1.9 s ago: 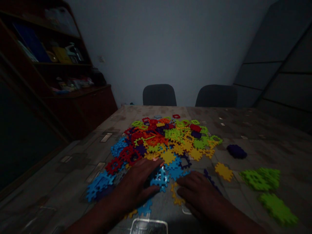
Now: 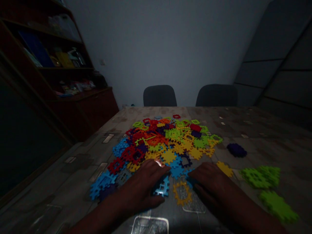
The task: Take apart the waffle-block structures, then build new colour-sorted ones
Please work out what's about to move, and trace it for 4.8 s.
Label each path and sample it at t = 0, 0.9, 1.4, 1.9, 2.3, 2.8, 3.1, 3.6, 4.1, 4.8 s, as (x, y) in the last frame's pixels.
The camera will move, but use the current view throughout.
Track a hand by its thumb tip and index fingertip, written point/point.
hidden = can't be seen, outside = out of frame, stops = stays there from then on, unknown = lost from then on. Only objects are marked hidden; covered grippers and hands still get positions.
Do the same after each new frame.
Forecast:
blue window waffle block: (162, 186) (164, 206) stops
blue cut-out waffle block: (147, 202) (147, 198) (154, 196) (154, 202) (153, 207) (153, 215) (153, 220) (155, 200) (159, 208) hidden
left hand: (162, 203)/(171, 171) (132, 207)/(156, 189) (144, 210)/(160, 175) (156, 225)/(174, 187) (156, 221)/(175, 191) (144, 218)/(168, 195) (147, 210)/(172, 217) (152, 215)/(162, 191) (154, 226)/(167, 191) (155, 222)/(171, 188)
right hand: (195, 183)/(190, 187) (199, 180)/(196, 185) (200, 180)/(194, 182) (199, 180)/(197, 186) (200, 182)/(196, 185) (199, 182)/(196, 186) (200, 183)/(197, 187) (201, 186)/(196, 187) (200, 186)/(196, 187) (192, 178)/(187, 179)

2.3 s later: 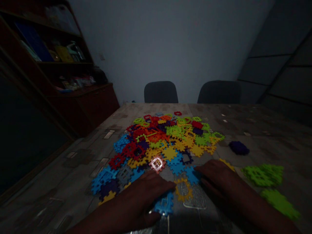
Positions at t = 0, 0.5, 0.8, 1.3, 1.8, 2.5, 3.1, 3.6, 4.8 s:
blue cut-out waffle block: (154, 203) (154, 210) (154, 216) (156, 196) (159, 203) hidden hidden hidden hidden
left hand: (157, 216)/(176, 187) (145, 213)/(169, 191) (147, 206)/(173, 213) (152, 210)/(163, 187) (155, 220)/(168, 187) (155, 216)/(172, 184) (154, 215)/(171, 182) (155, 216)/(172, 182) (154, 214)/(171, 180)
right hand: (201, 179)/(197, 182) (200, 179)/(197, 183) (201, 180)/(198, 183) (201, 183)/(196, 183) (201, 183)/(196, 184) (193, 175)/(188, 176) (177, 172)/(182, 162) (180, 175)/(187, 164) (176, 175)/(181, 163)

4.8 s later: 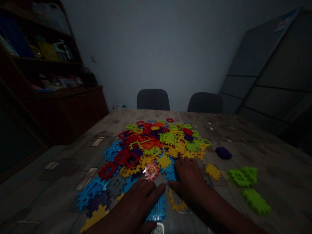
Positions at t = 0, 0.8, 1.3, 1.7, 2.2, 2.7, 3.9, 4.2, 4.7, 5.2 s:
solid blue waffle block: hidden hidden (176, 176) (175, 176) (177, 179) (182, 170) (188, 187) (189, 191) (189, 191) (191, 187)
solid blue waffle block: hidden hidden hidden hidden hidden hidden (167, 169) (166, 165) (171, 166) (190, 184)
right hand: (170, 183)/(174, 170) (171, 183)/(173, 170) (182, 184)/(180, 174) (176, 186)/(175, 172) (181, 190)/(175, 174) (188, 181)/(181, 166) (187, 184)/(182, 173) (170, 176)/(164, 162) (176, 178)/(173, 162) (197, 197)/(191, 182)

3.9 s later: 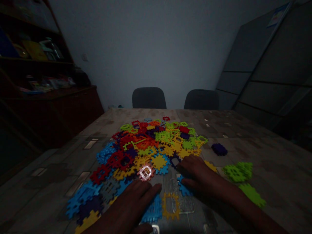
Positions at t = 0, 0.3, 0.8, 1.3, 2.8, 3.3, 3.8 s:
blue window waffle block: (154, 210) (154, 210) (154, 209) (154, 209) hidden (272, 162) (273, 171)
solid blue waffle block: (184, 186) (185, 190) (185, 190) (187, 186) (278, 169) (277, 166) (281, 169)
solid blue waffle block: (162, 169) (161, 165) (167, 165) (186, 183) hidden hidden hidden
right hand: (183, 183)/(177, 172) (166, 176)/(160, 162) (171, 177)/(168, 161) (193, 195)/(187, 180) (281, 177)/(269, 165) (289, 179)/(269, 163) (292, 182)/(268, 165)

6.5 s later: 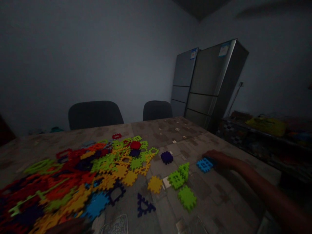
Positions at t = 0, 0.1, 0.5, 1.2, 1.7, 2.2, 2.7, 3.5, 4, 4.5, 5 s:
right hand: (218, 169)/(201, 158) (216, 168)/(201, 159) (217, 168)/(203, 158) outside outside outside (112, 229)/(106, 230) outside outside (117, 231)/(106, 230) (161, 167)/(153, 164)

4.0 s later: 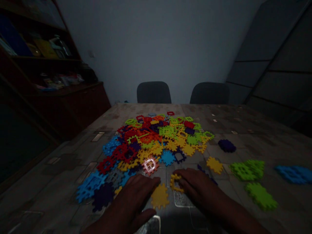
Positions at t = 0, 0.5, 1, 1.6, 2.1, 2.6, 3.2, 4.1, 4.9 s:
yellow square-frame waffle block: (177, 182) (179, 189) stops
solid yellow waffle block: (214, 165) (214, 165) (214, 165) (211, 163) (167, 198) (168, 210) (169, 208) (160, 197) (160, 197)
solid yellow waffle block: (159, 196) (159, 196) (159, 196) (159, 196) (159, 196) (164, 197) (168, 204) (160, 198) (160, 198)
yellow arch-frame waffle block: (118, 191) (118, 191) (118, 191) (118, 191) (118, 191) (118, 191) (118, 191) (118, 191) (183, 179)
left hand: (152, 210)/(160, 182) (153, 210)/(161, 184) (136, 174)/(141, 164) (154, 208)/(159, 180) (136, 173)/(143, 164) outside/(164, 199) (163, 221)/(169, 194) (115, 150)/(116, 139) (148, 184)/(152, 168)
right hand: (182, 180)/(173, 178) (186, 180)/(176, 175) (228, 151)/(216, 145) (215, 168)/(210, 158) (174, 198)/(168, 175) (194, 167)/(187, 163) (193, 169)/(187, 163) (164, 192)/(156, 188) (189, 187)/(184, 177)

